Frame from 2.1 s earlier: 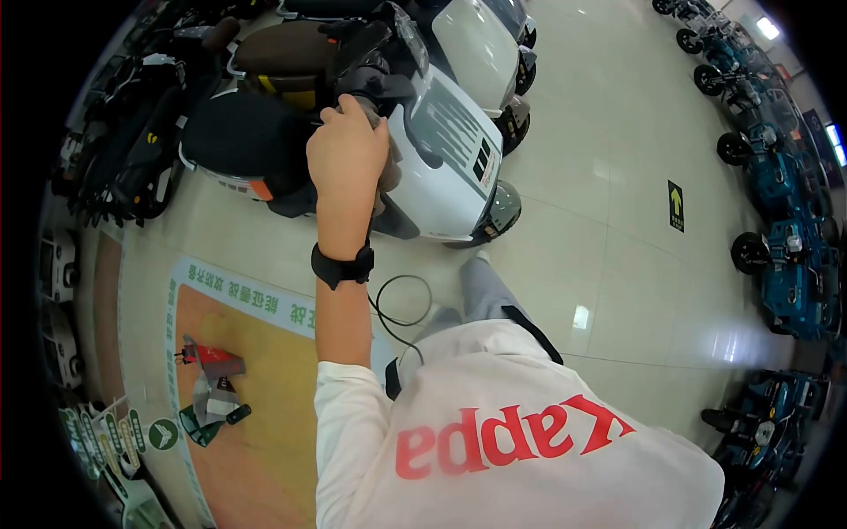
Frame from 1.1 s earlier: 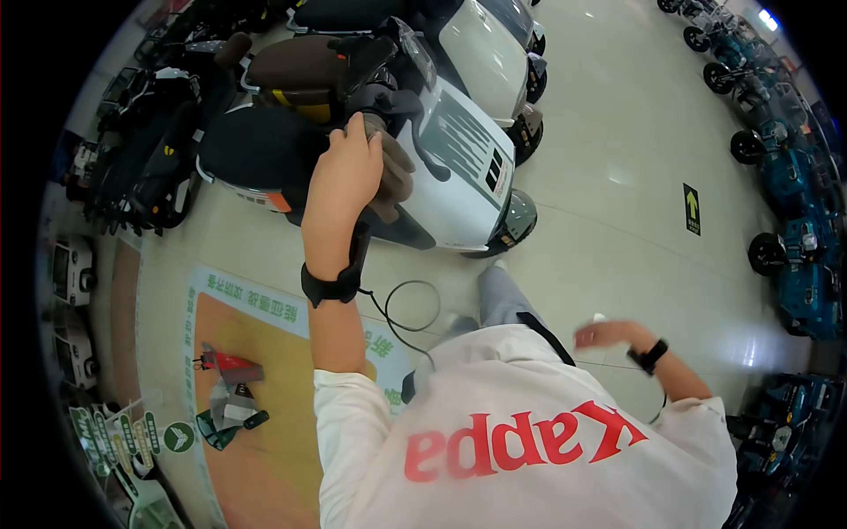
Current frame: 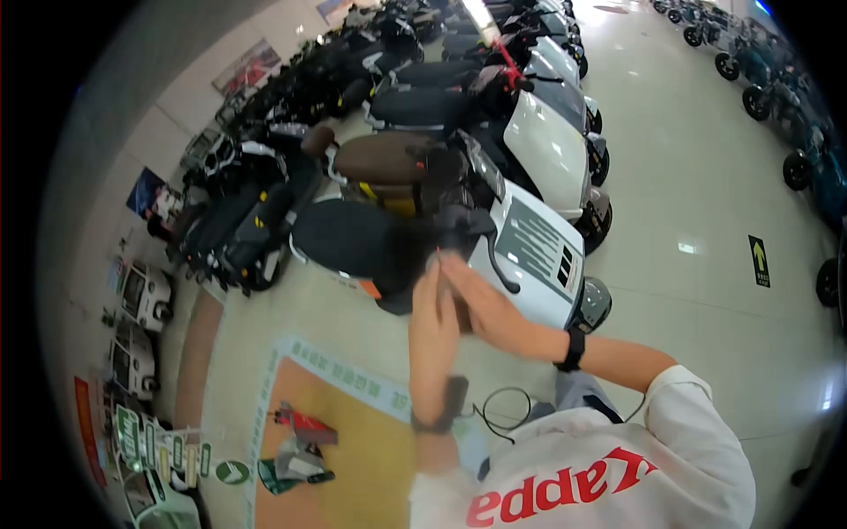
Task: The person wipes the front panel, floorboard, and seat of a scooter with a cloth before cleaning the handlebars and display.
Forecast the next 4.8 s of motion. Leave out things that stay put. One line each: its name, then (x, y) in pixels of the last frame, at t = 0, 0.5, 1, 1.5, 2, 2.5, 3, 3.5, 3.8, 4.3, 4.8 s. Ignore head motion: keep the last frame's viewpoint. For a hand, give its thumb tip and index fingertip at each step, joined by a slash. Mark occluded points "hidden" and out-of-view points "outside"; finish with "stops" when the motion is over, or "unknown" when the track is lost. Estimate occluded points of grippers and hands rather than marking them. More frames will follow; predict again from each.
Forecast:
gray-brown cleaning cloth: (459, 307) (442, 305) (562, 326) (526, 264) (559, 222) (566, 253) (516, 192) (564, 235) (515, 200) (565, 233) (572, 281)
left hand: (443, 287)/(438, 261) (459, 308)/(450, 287) (542, 319)/(546, 308) (525, 313)/(516, 297) (576, 237)/(565, 225) (576, 279)/(566, 270) (553, 204)/(534, 190) (590, 235)/(578, 222) (533, 221)/(522, 213) (584, 246)/(569, 230) (582, 300)/(576, 283)
right hand: (466, 296)/(446, 264) (471, 317)/(449, 284) (570, 311)/(557, 297) (529, 294)/(513, 272) (567, 232)/(556, 214) (571, 268)/(565, 241) (521, 208)/(513, 186) (568, 231)/(561, 227) (522, 223)/(514, 199) (571, 243)/(565, 228) (572, 295)/(573, 280)

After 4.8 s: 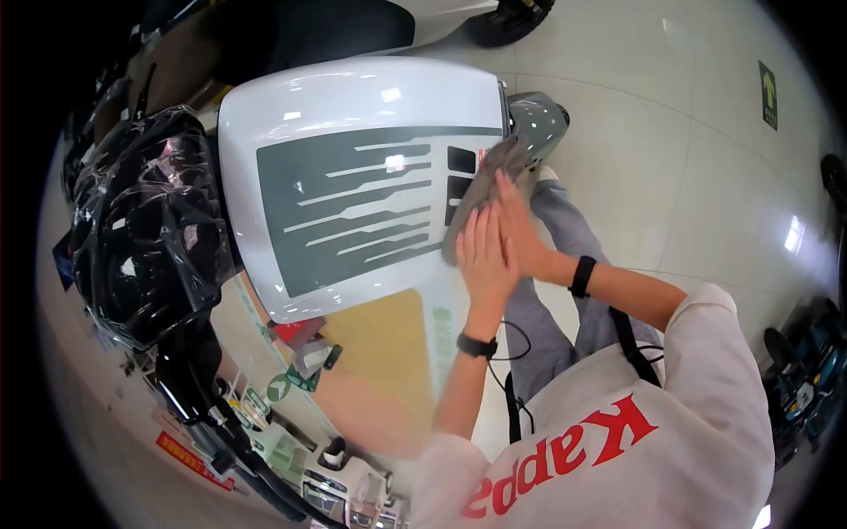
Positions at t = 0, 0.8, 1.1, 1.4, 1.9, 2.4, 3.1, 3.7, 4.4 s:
gray-brown cleaning cloth: (487, 196) (492, 190) (483, 250) (498, 239) (540, 165) (534, 117) (532, 97) (523, 175) (493, 246)
left hand: (508, 234)/(493, 204) (495, 233)/(484, 199) (474, 307)/(467, 282) (493, 295)/(487, 267) (548, 193)/(546, 184) (557, 148)/(550, 139) (552, 132)/(541, 113) (524, 223)/(517, 201) (521, 270)/(515, 244)
right hand: (489, 225)/(489, 189) (457, 201)/(469, 157) (448, 287)/(457, 255) (467, 270)/(480, 236) (531, 201)/(531, 169) (522, 157)/(517, 129) (518, 127)/(514, 103) (508, 209)/(511, 181) (508, 257)/(520, 231)

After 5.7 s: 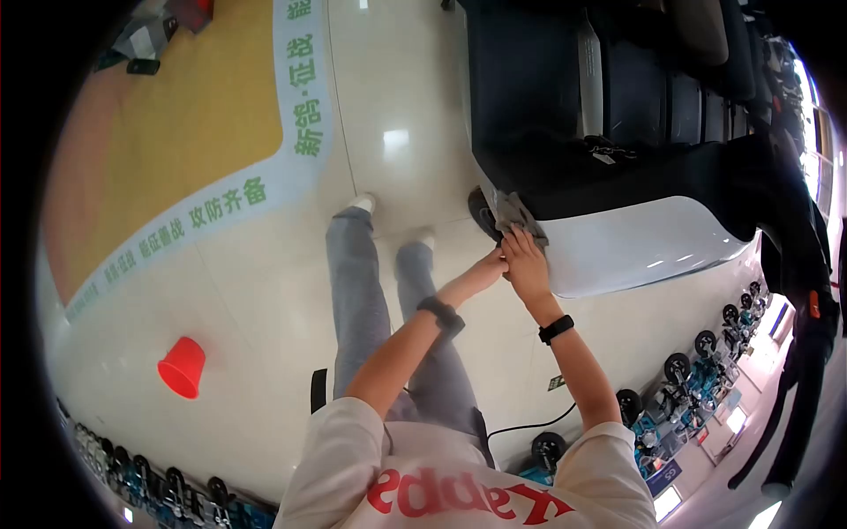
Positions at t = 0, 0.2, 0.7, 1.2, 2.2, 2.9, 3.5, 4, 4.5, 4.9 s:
gray-brown cleaning cloth: (517, 222) (520, 231) (636, 236) (524, 234) (498, 195) (707, 235) (620, 302) (547, 218) (479, 156) (530, 44)
left hand: (512, 260)/(520, 251) (526, 269)/(535, 265) (608, 272)/(613, 266) (532, 270)/(530, 246) (505, 217)/(509, 214) (693, 283)/(716, 255) (617, 271)/(655, 275) (622, 273)/(648, 281) (500, 180)/(499, 181) (504, 27)/(516, 24)
right hand: (508, 257)/(507, 235) (524, 267)/(520, 251) (615, 286)/(604, 255) (531, 272)/(514, 244) (495, 225)/(488, 200) (695, 255)/(720, 256) (550, 302)/(556, 304) (491, 333)/(493, 336) (458, 183)/(464, 186) (513, 26)/(523, 26)

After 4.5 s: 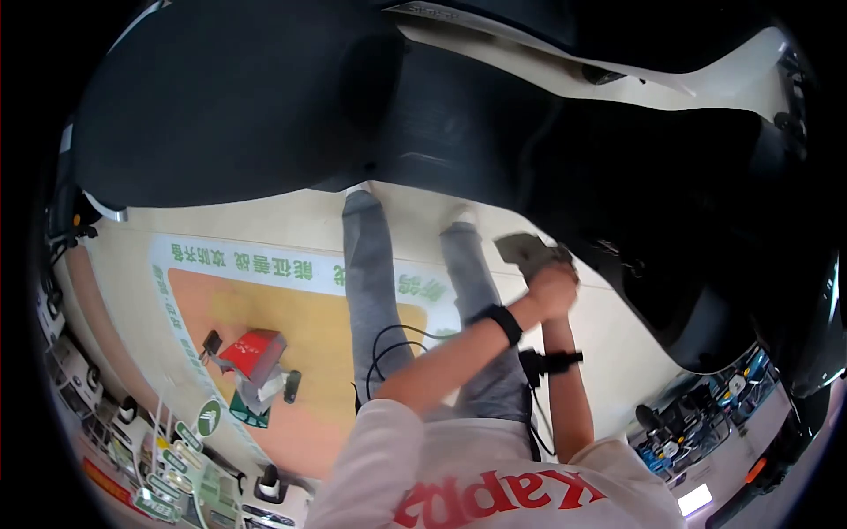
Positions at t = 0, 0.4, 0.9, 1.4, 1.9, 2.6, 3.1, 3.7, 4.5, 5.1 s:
gray-brown cleaning cloth: (533, 255) (423, 137) (390, 130) (519, 185) (482, 146) (500, 149) (512, 152) (515, 189) (506, 195) (526, 161)
left hand: (566, 288)/(566, 282) (402, 182)/(396, 157) (392, 177)/(393, 150) (505, 224)/(514, 210) (434, 186)/(449, 161) (378, 210)/(392, 184) (485, 175)/(501, 152) (518, 197)/(524, 186) (500, 198)/(494, 188) (501, 170)/(505, 159)
right hand: (543, 273)/(548, 266) (396, 154)/(394, 136) (387, 150)/(382, 136) (515, 205)/(517, 196) (466, 157)/(476, 146) (382, 179)/(377, 161) (498, 180)/(499, 162) (522, 201)/(524, 191) (520, 185)/(520, 181) (530, 170)/(529, 167)

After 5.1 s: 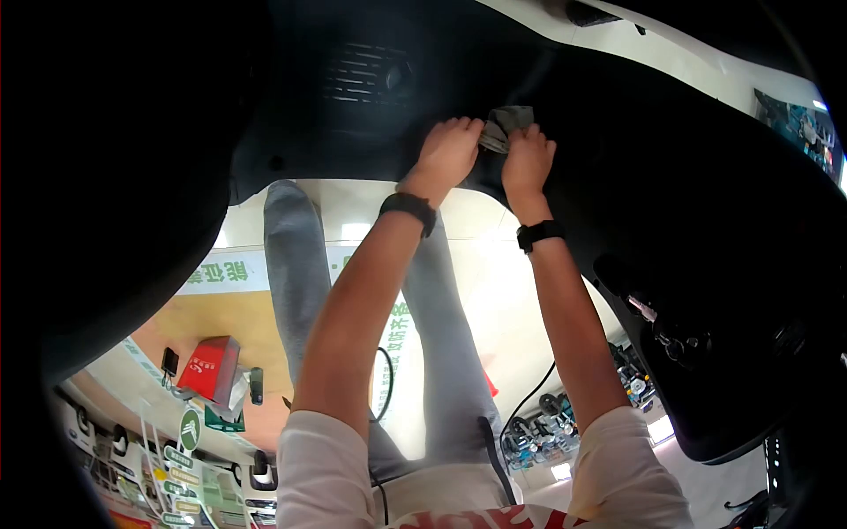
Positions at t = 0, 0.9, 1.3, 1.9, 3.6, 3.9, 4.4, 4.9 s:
gray-brown cleaning cloth: (507, 128) (349, 63) (362, 54) (484, 113) (370, 102) (399, 106) (483, 130) (475, 146)
left hand: (470, 142)/(476, 126) (309, 81)/(318, 47) (314, 108)/(314, 62) (459, 161)/(473, 122) (310, 199)/(308, 161) (359, 198)/(365, 157) (448, 189)/(462, 161) (407, 196)/(421, 172)
right hand: (511, 140)/(509, 134) (317, 101)/(332, 60) (314, 109)/(312, 61) (474, 135)/(483, 103) (330, 164)/(320, 141) (392, 171)/(379, 150) (476, 192)/(475, 166) (434, 177)/(438, 166)

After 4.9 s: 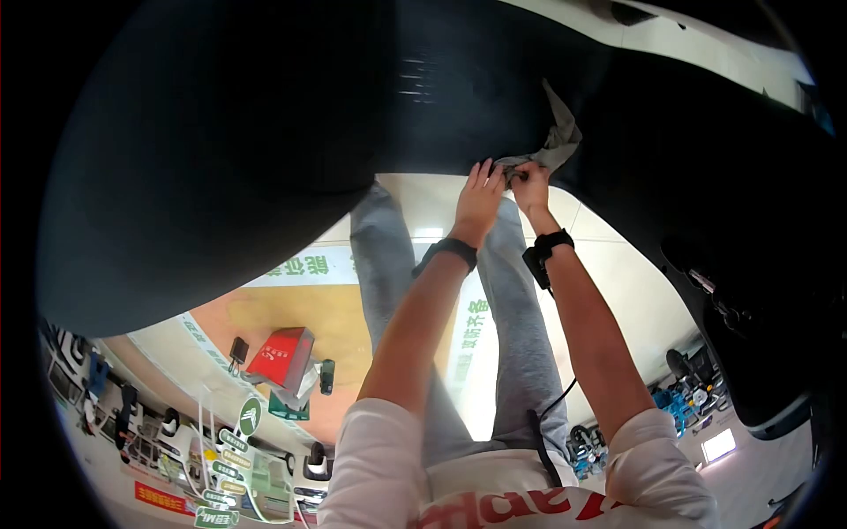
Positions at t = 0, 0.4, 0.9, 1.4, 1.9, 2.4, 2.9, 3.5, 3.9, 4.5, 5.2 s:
gray-brown cleaning cloth: (549, 145) (386, 232) (229, 407) (157, 291) (141, 219) hidden hidden hidden hidden (116, 299) hidden
left hand: (491, 191)/(503, 169) (368, 214)/(371, 191) (190, 426)/(172, 318) (151, 343)/(117, 310) (104, 217)/(109, 78) unknown
right hand: (514, 174)/(517, 164) (386, 215)/(393, 206) (279, 401)/(194, 363) (193, 229)/(132, 140) (144, 186)/(172, 49) unknown

